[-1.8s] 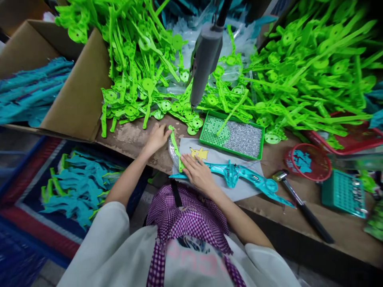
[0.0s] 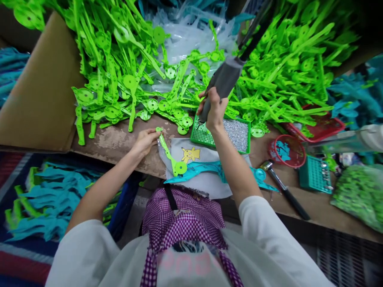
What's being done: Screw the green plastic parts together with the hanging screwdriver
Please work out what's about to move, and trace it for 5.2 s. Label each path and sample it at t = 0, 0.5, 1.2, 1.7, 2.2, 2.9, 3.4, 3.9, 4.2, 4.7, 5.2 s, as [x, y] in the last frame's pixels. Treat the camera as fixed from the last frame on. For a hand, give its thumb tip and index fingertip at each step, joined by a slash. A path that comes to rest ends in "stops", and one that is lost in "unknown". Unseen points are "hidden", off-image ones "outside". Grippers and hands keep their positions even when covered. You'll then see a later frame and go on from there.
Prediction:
grey hanging electric screwdriver: [220, 86] [223, 92] [222, 94] [205, 84] [163, 93] [199, 79] [233, 98] [229, 99] [259, 99] [171, 128] [159, 139]
green plastic arm with round end: [171, 156] [171, 157] [171, 157] [171, 157] [171, 157] [170, 157] [169, 159] [169, 158] [172, 160] [173, 160] [175, 163]
left hand: [163, 133]/[160, 131] [162, 133]/[161, 131] [162, 133]/[161, 131] [164, 133]/[162, 132] [166, 133]/[162, 132] [162, 132]/[161, 130] [163, 155]/[163, 149] [165, 166]/[169, 153] [166, 167]/[171, 153] [168, 162]/[170, 154] [167, 162]/[167, 152]
right hand: [209, 87]/[193, 96] [212, 95]/[195, 98] [212, 96]/[197, 98] [189, 91]/[170, 93] [144, 96]/[142, 102] [190, 84]/[174, 91] [223, 101]/[209, 104] [220, 100]/[206, 103] [245, 105]/[222, 104] [163, 137]/[161, 142] [142, 152]/[154, 147]

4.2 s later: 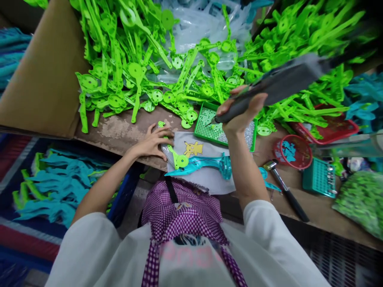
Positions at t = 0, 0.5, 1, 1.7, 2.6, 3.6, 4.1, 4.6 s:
grey hanging electric screwdriver: [272, 89] [186, 113] [170, 124] [216, 111] [191, 115] [271, 106] [253, 97] [256, 99]
green plastic arm with round end: [174, 153] [173, 154] [175, 157] [173, 150] [174, 153] [170, 150] [172, 145] hidden
left hand: [167, 160]/[173, 146] [170, 155]/[171, 147] [168, 155]/[169, 144] [175, 151]/[163, 140] [178, 147]/[170, 144] [184, 151]/[182, 148] [185, 150]/[183, 149] unknown
right hand: [256, 96]/[230, 95] [166, 127]/[163, 133] [144, 142]/[156, 138] [198, 127]/[183, 123] [175, 130]/[165, 129] [261, 111]/[237, 108] [244, 100]/[228, 103] [250, 102]/[233, 105]

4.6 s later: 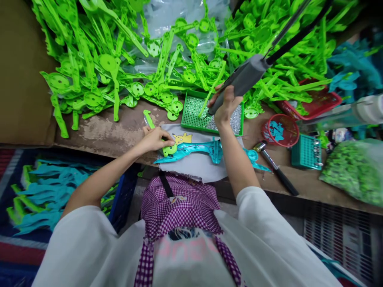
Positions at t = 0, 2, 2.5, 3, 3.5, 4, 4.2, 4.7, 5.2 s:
grey hanging electric screwdriver: [239, 82] [158, 122] [188, 58] outside stops
teal bow-shaped plastic body: [215, 149] [215, 149] [215, 149] [202, 150] [198, 149] [212, 151] [212, 151] [212, 151] [217, 150]
right hand: [230, 85]/[216, 90] [137, 143]/[148, 139] [172, 94]/[177, 80] [207, 139]/[207, 143] [194, 148]/[192, 150] [264, 159]/[259, 155] [274, 167]/[274, 162] [284, 168]/[290, 158] [270, 177]/[262, 176]

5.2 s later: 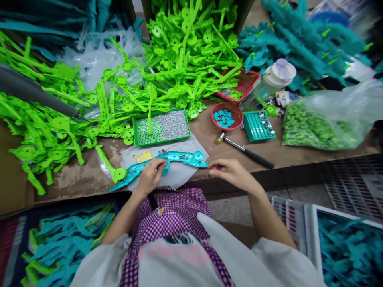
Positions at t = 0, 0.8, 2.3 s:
left hand: [166, 165]/[167, 161] [153, 172]/[155, 169] [164, 160]/[169, 164]
right hand: [208, 168]/[207, 169] [180, 151]/[182, 156] [172, 70]/[171, 64]

